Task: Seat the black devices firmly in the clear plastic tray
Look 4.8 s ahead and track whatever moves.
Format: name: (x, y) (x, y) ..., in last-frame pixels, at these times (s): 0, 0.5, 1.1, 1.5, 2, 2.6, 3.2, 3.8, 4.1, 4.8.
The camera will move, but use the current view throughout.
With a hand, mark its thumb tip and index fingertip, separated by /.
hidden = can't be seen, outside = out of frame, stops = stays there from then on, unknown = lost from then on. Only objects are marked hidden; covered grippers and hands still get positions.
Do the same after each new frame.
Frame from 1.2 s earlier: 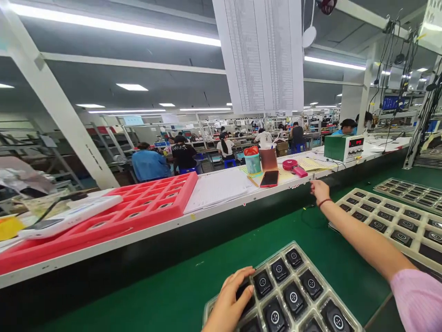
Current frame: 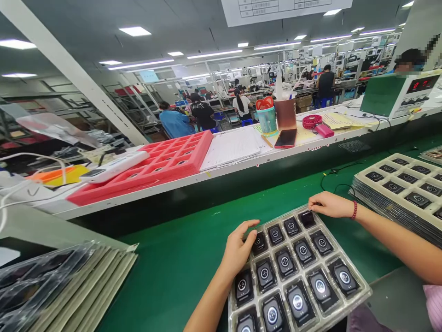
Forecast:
thin black power test cable: (322, 183) (323, 184) (325, 192) (325, 191) (326, 191) (326, 190) (327, 193) (328, 194) (327, 195) hidden
left hand: (256, 230)/(260, 223) (260, 234)/(264, 226) (260, 234)/(264, 226) (260, 234)/(264, 226) (260, 234)/(264, 226) (261, 234)/(265, 226) (261, 234)/(265, 226) stops
right hand: (312, 208)/(313, 214) (307, 210)/(313, 215) (329, 235)/(333, 241) (331, 235)/(336, 241) (326, 230)/(332, 238) (325, 228)/(327, 233) (344, 256)/(356, 270) (345, 261)/(351, 268) (304, 229)/(307, 234) (294, 219)/(306, 222)

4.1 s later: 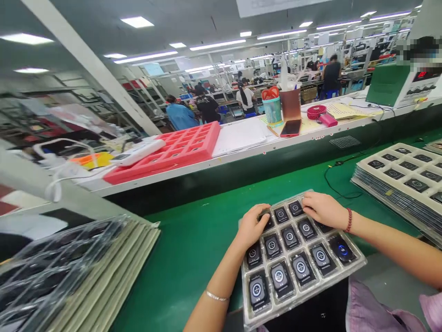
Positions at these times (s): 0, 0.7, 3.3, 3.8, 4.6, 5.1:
thin black power test cable: (329, 183) hidden hidden hidden (336, 197) (336, 201)
left hand: (267, 215)/(271, 209) (267, 216)/(272, 209) (109, 263)/(80, 254) (118, 262)/(83, 252) (127, 260)/(95, 247) (123, 262)/(94, 248)
right hand: (306, 210)/(309, 214) (297, 202)/(308, 205) unknown

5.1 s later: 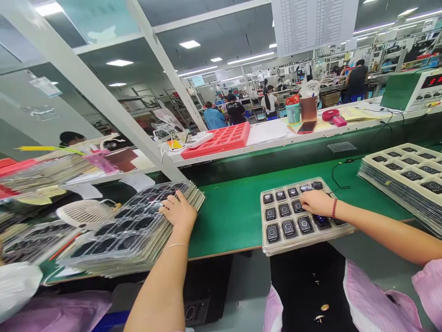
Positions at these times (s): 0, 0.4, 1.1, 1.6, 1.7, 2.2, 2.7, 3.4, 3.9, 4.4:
thin black power test cable: (335, 180) (329, 172) (325, 169) (323, 167) (323, 166) (319, 168) stops
left hand: (189, 203)/(177, 191) (192, 199)/(178, 189) (227, 187)/(222, 182) (277, 187)/(282, 184) stops
right hand: (305, 204)/(306, 206) (303, 196)/(307, 201) (297, 189)/(299, 191) (293, 184)/(300, 189) (292, 185)/(300, 189) (284, 193)/(286, 194) (280, 187)/(285, 190) (286, 207)/(289, 208) (285, 203)/(290, 205) (292, 225)/(294, 224)

